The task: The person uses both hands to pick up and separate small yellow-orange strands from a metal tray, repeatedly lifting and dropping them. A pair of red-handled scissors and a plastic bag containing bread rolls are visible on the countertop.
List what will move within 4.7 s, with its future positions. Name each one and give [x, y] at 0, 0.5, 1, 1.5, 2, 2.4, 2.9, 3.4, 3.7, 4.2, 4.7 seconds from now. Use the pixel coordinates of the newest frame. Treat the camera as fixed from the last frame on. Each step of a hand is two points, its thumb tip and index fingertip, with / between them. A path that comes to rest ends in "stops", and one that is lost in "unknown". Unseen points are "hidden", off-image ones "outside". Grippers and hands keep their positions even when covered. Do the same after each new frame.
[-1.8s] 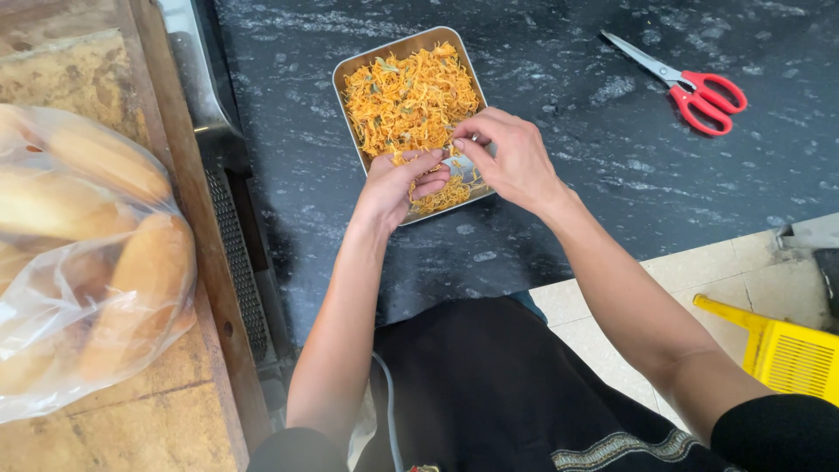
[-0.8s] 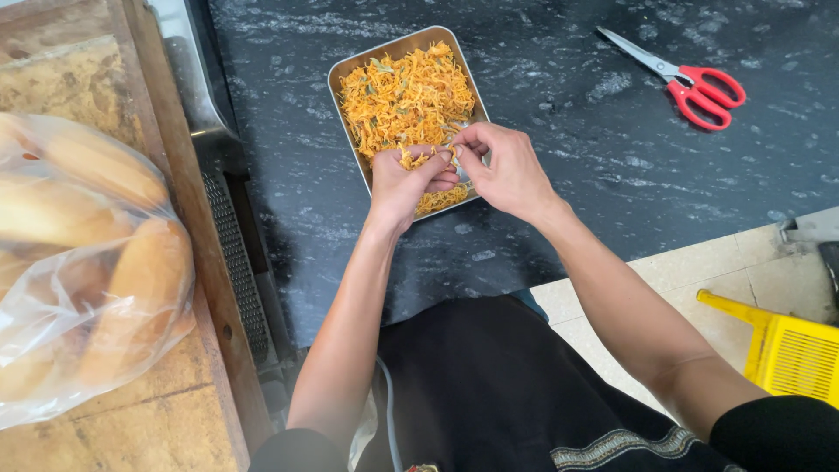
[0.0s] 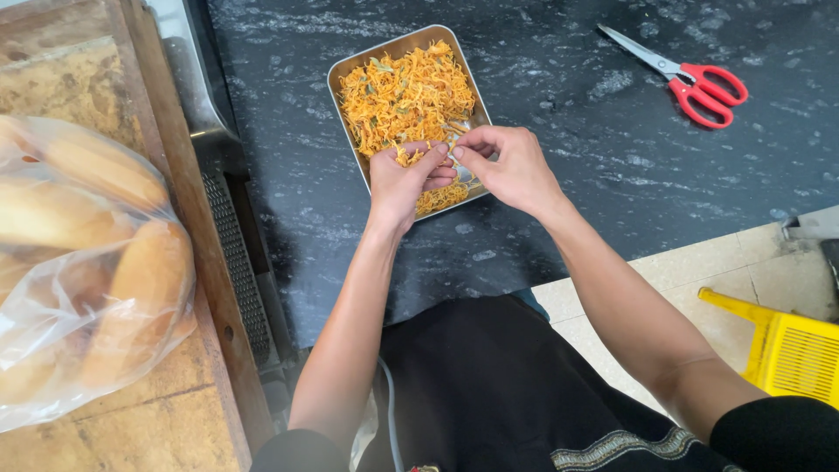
clump of yellow-orange strands: [409, 156] [411, 158] [418, 158] [420, 159] [427, 156] [414, 154] [411, 159] [405, 163] [399, 161] [421, 164] [425, 166]
left hand: [441, 146]/[446, 147] [444, 147]/[448, 137] [451, 149]/[454, 144] [444, 149]/[450, 148] [449, 153]/[451, 150] [440, 148]/[445, 146] [438, 153]/[441, 153] [434, 152]/[440, 160] [423, 149]/[430, 156] [453, 161]/[459, 163] [458, 161]/[463, 161]
right hand: [458, 151]/[459, 146] [463, 147]/[463, 143] [462, 147]/[463, 144] [465, 143]/[466, 138] [465, 152]/[468, 148] [465, 151]/[467, 146] [476, 148]/[475, 143] [475, 150]/[470, 143] [458, 159]/[460, 157] [468, 159]/[467, 152] [473, 154]/[472, 154]

